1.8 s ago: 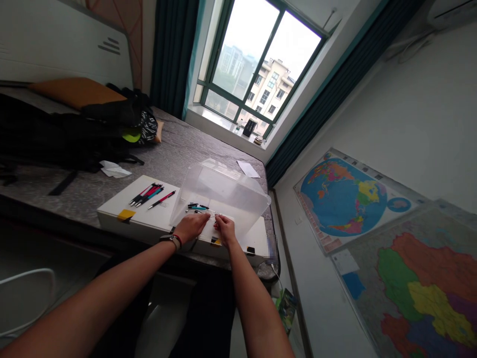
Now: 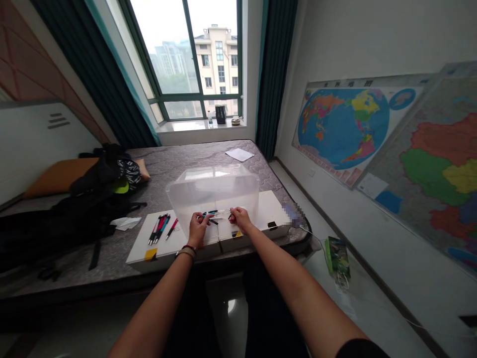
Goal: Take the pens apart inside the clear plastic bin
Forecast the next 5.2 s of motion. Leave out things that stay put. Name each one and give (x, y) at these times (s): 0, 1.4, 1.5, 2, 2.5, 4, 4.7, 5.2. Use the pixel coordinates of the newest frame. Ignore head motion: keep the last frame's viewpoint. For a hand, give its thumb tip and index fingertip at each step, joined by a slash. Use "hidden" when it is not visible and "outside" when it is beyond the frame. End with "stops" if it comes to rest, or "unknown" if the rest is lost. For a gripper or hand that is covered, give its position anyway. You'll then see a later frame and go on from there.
teal pen barrel: (205, 215) (210, 217) (211, 216) (219, 217) (221, 219) (228, 213) (228, 216) (228, 220)
left hand: (210, 215)/(202, 217) (212, 215)/(211, 215) (212, 216)/(211, 214) (218, 220)/(216, 216) stops

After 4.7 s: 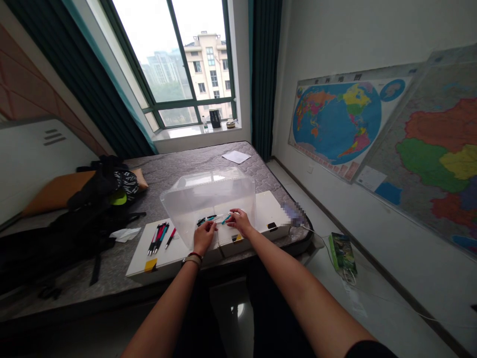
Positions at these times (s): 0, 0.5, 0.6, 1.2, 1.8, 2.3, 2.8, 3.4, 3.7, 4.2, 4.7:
left hand: (216, 224)/(216, 225) (218, 224)/(218, 224) (219, 225)/(218, 224) (220, 227)/(220, 227) (219, 226)/(220, 225) (220, 227)/(217, 228) (219, 226)/(219, 226) (210, 220)/(204, 214) (208, 222)/(210, 221) (201, 232)/(205, 224) (176, 232)/(177, 226)
right hand: (230, 213)/(231, 211) (228, 216)/(230, 219) (226, 216)/(228, 220) (223, 221)/(225, 223) (228, 217)/(228, 217) stops

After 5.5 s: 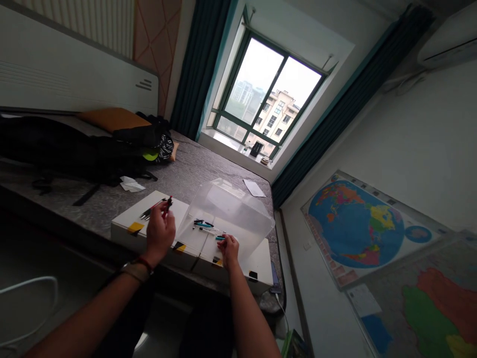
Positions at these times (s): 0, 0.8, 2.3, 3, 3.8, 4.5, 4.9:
red pen: (167, 207) (217, 238) stops
left hand: (170, 213)/(168, 202) (218, 241)/(222, 237) (221, 242)/(217, 237) stops

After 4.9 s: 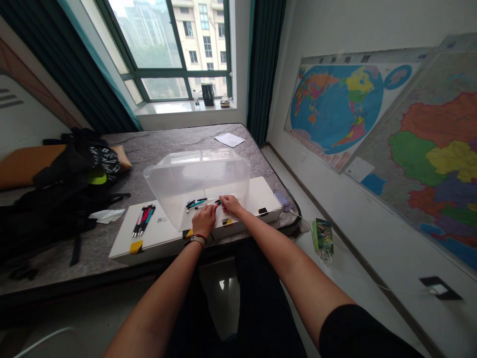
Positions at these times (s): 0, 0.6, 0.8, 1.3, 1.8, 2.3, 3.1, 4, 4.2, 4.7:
red pen: (215, 205) (215, 206) (214, 206) (213, 203) (210, 204) (212, 201) (204, 197) (203, 208) stops
left hand: (217, 207)/(215, 208) (218, 207)/(214, 206) (216, 206)/(214, 209) (216, 207)/(214, 205) (213, 208)/(213, 203) (212, 210)/(216, 205) (207, 208)/(202, 194) (213, 207)/(213, 202) stops

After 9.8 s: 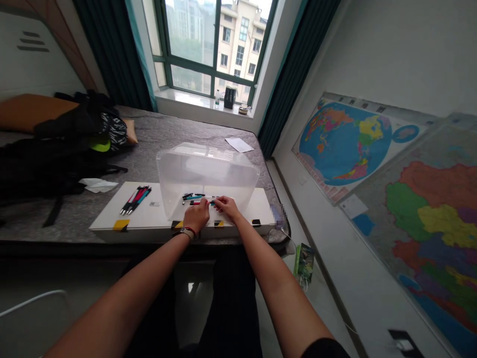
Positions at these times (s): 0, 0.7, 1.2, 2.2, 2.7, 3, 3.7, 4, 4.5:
black pen grip section: (213, 202) (213, 202) (215, 201) (219, 197) (218, 197) (217, 200) (219, 200) (219, 200) (222, 196)
right hand: (214, 199)/(216, 202) (215, 200)/(217, 201) (218, 198)/(219, 200) (223, 195)/(224, 197) (221, 196)/(224, 196) (220, 195)/(219, 201) (222, 194)/(221, 198) (222, 194)/(219, 200) (211, 207)/(214, 205)

